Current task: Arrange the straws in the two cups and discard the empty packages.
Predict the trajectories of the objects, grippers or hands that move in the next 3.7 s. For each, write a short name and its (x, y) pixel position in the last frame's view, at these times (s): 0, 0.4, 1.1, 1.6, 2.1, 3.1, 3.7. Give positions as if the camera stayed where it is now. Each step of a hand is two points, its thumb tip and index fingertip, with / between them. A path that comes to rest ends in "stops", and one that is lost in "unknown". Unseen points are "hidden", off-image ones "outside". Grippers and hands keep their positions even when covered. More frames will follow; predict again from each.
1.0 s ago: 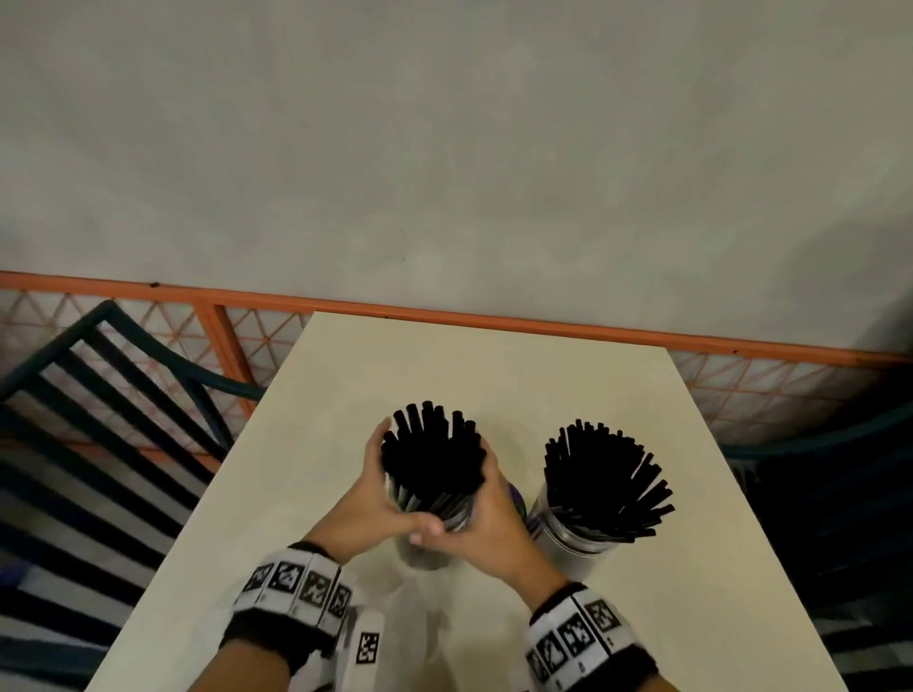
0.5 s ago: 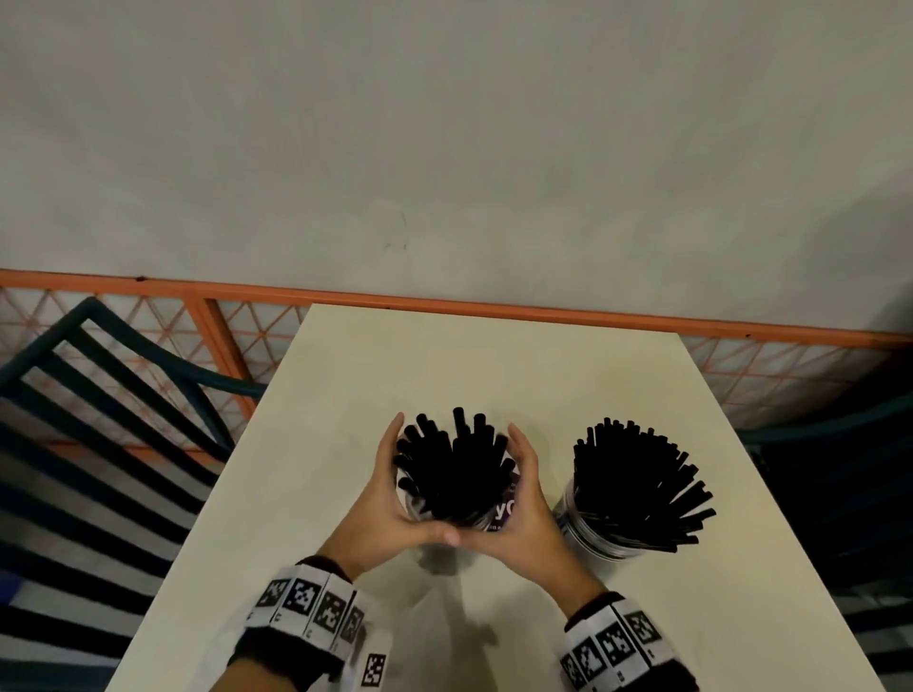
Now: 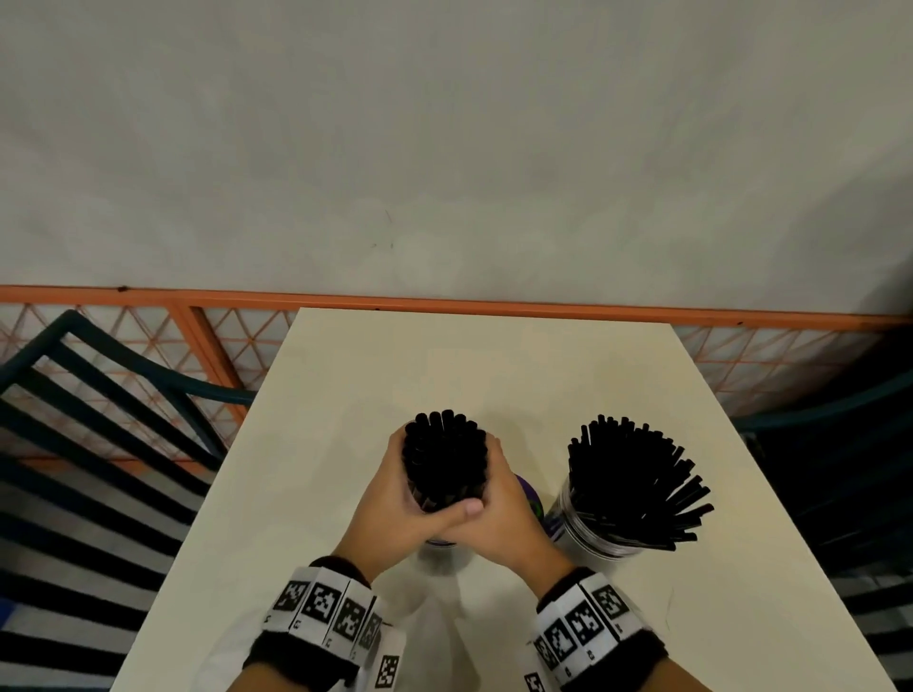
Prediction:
empty translucent plastic package: (417, 642) (417, 642) outside outside outside outside outside
left hand: (481, 508)/(438, 424) (377, 579)/(361, 499) outside outside outside outside outside
right hand: (417, 516)/(443, 434) (462, 580)/(504, 502) outside outside outside outside outside

